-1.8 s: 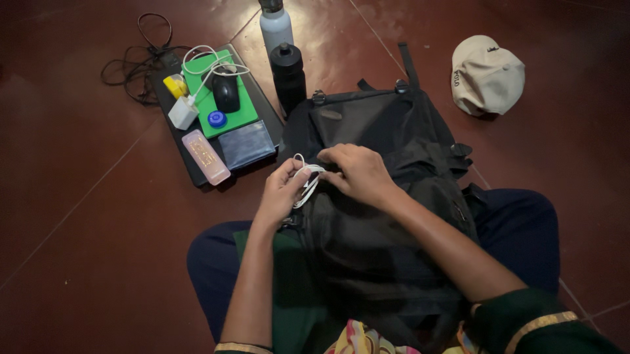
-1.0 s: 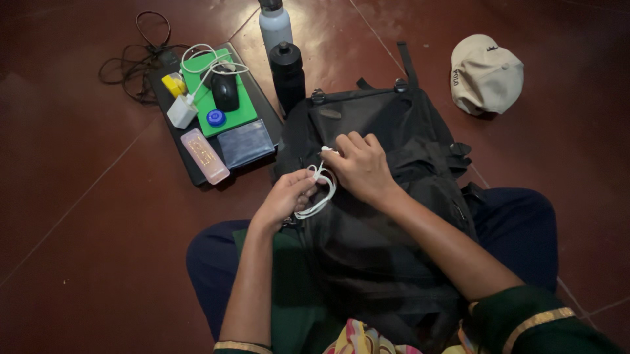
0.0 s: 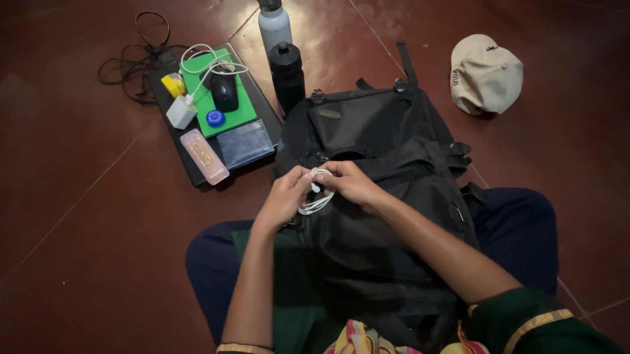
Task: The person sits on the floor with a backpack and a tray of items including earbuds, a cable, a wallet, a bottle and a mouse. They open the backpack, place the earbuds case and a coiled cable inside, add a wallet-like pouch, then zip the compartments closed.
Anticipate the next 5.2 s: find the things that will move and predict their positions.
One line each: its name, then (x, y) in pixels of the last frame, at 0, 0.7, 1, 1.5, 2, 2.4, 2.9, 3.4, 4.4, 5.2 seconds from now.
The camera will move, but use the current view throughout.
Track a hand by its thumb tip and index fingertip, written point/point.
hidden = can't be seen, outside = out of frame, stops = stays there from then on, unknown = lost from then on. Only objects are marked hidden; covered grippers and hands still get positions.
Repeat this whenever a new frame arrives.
white wired earphones: (316, 192) (317, 190) (316, 190) (315, 192) (316, 182) (314, 177) (315, 173) (313, 170) (330, 175) (323, 177)
left hand: (309, 175)/(314, 181) (306, 170)/(313, 181) (305, 169)/(313, 182) (304, 166)/(311, 179) (307, 168)/(311, 174) (300, 162)/(309, 160) (289, 157)/(300, 159) (276, 157)/(288, 158) (318, 172)/(325, 171) (310, 172)/(306, 169)
right hand: (316, 176)/(312, 181) (322, 174)/(320, 178) (326, 172)/(320, 167) (328, 185)/(314, 175) (327, 157)/(320, 163) (333, 156)/(325, 156) (338, 155)/(331, 151) (343, 152)/(339, 148) (348, 150)/(348, 146) (341, 155)/(338, 149)

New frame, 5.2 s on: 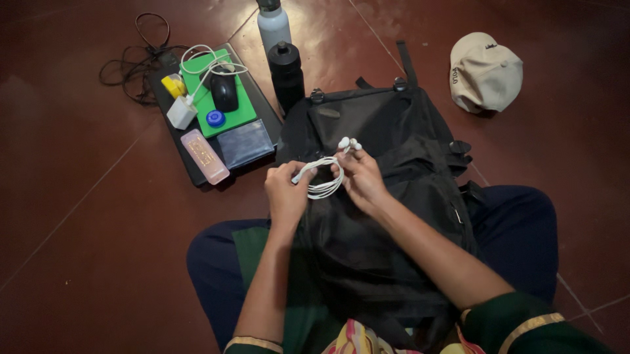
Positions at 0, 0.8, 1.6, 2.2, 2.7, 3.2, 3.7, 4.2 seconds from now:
white wired earphones: (324, 176) (322, 181) (319, 188) (323, 189) (321, 189) (319, 186) (326, 189) (322, 183)
left hand: (310, 171)/(307, 168) (318, 168)/(314, 166) (317, 167)/(313, 167) (316, 165)/(322, 180) (311, 163)/(312, 175) (310, 161)/(307, 171) (318, 163)/(312, 173) (317, 163)/(314, 172)
right hand: (341, 153)/(338, 148) (324, 175)/(321, 153) (322, 181)/(318, 175) (336, 172)/(328, 155) (323, 192)/(316, 162) (323, 187)/(317, 158) (329, 170)/(319, 152) (342, 178)/(329, 141)

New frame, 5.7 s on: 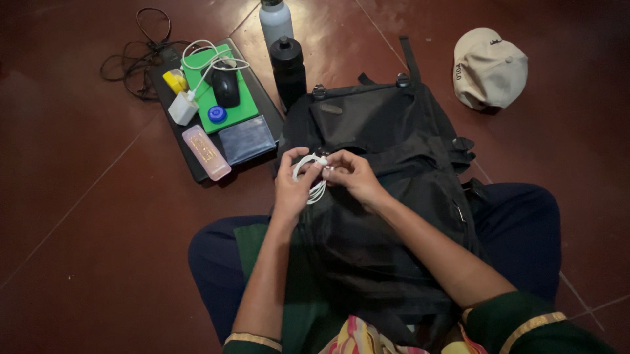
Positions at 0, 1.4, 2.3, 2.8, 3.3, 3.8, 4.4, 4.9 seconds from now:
white wired earphones: (311, 176) (318, 177) (318, 177) (331, 167) (333, 186) (336, 182) (370, 155) (413, 139)
left hand: (318, 164)/(309, 152) (316, 163)/(319, 154) (307, 159)/(307, 161) (308, 159)/(319, 165) (313, 156)/(321, 169) (319, 153)/(329, 169) (356, 151)/(352, 150) (359, 192)/(367, 173)
right hand: (326, 172)/(324, 163) (326, 186)/(316, 166) (334, 178)/(330, 170) (346, 158)/(339, 152) (327, 165)/(331, 178) (343, 151)/(346, 170) (387, 144)/(381, 151) (430, 130)/(419, 139)

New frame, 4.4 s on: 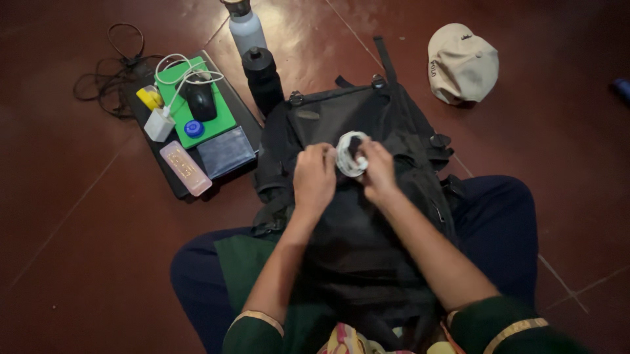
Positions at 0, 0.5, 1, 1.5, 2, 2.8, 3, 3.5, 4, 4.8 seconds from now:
white wired earphones: (351, 154) (393, 135) (362, 169) (364, 171) (357, 161) (349, 149) (355, 147) hidden hidden hidden
black backpack: (358, 208) (360, 206) (359, 205) (360, 205) (358, 201) (356, 198) (358, 197) (356, 184) (357, 177) (356, 182)
left hand: (335, 152)/(331, 152) (343, 193)/(349, 174) (340, 170)/(338, 166) (326, 142)/(332, 124) (345, 148)/(340, 131) (337, 157)/(331, 151) (357, 168)/(341, 149) (354, 142)/(351, 127) (369, 133)/(367, 121) (354, 137)/(355, 124)
right hand: (367, 142)/(362, 149) (409, 125)/(399, 134) (364, 152)/(369, 163) (364, 156)/(369, 167) (346, 142)/(351, 140) (363, 132)/(365, 130) (370, 134)/(375, 115) (376, 118)/(372, 109) (379, 116)/(374, 105) (383, 118)/(375, 108)

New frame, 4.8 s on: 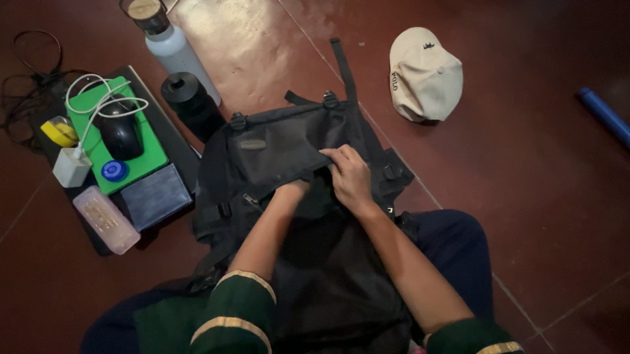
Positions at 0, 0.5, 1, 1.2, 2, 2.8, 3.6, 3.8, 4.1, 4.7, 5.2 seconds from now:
blue wallet: (156, 196) (156, 196) (156, 196) (156, 196) (166, 197) (164, 201) (194, 190) (191, 192) (188, 191) (240, 194) (237, 210)
black backpack: (311, 228) (309, 234) (311, 254) (308, 259) (295, 253) stops
left hand: (311, 169)/(311, 155) (278, 211)/(281, 194) (181, 204)/(180, 192) (161, 207)/(150, 190) (143, 196)/(123, 179) (145, 193)/(133, 180) (199, 227)/(156, 184) (194, 233)/(149, 186) (187, 221)/(149, 187) (220, 216)/(215, 195) (225, 216)/(218, 199)
right hand: (333, 163)/(323, 152) (329, 168)/(320, 155) (278, 202)/(272, 192) (218, 219)/(212, 211) (182, 221)/(163, 183) (175, 231)/(174, 183) (202, 234)/(213, 170) (200, 237)/(209, 171) (200, 238)/(196, 165) (238, 194)/(254, 171) (242, 235)/(258, 200)

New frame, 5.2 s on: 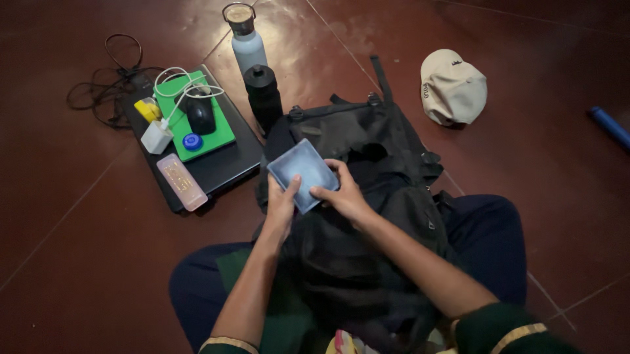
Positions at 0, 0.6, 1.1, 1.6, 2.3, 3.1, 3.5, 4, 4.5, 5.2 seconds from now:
blue wallet: (303, 175) (354, 177) (361, 178) (353, 174) (329, 167) stops
black backpack: (358, 216) (358, 216) (357, 214) (353, 217) (351, 204) (358, 206) (356, 203) (354, 206) (357, 215) (360, 219)
left hand: (298, 175)/(290, 163) (318, 183)/(320, 173) (326, 167)/(323, 155) (311, 165)/(316, 150) (316, 164)/(320, 150) (319, 168)/(326, 150) (321, 169)/(327, 149) (314, 166)/(327, 154) (311, 189)/(308, 171) (299, 172)/(297, 169)
right hand: (314, 189)/(325, 165) (373, 170)/(372, 167) (375, 177)/(379, 175) (368, 175)/(366, 176) (329, 162)/(328, 164) (344, 166)/(346, 153) (318, 174)/(321, 172) (336, 173)/(340, 164) (347, 194)/(346, 179) (354, 174)/(357, 168)

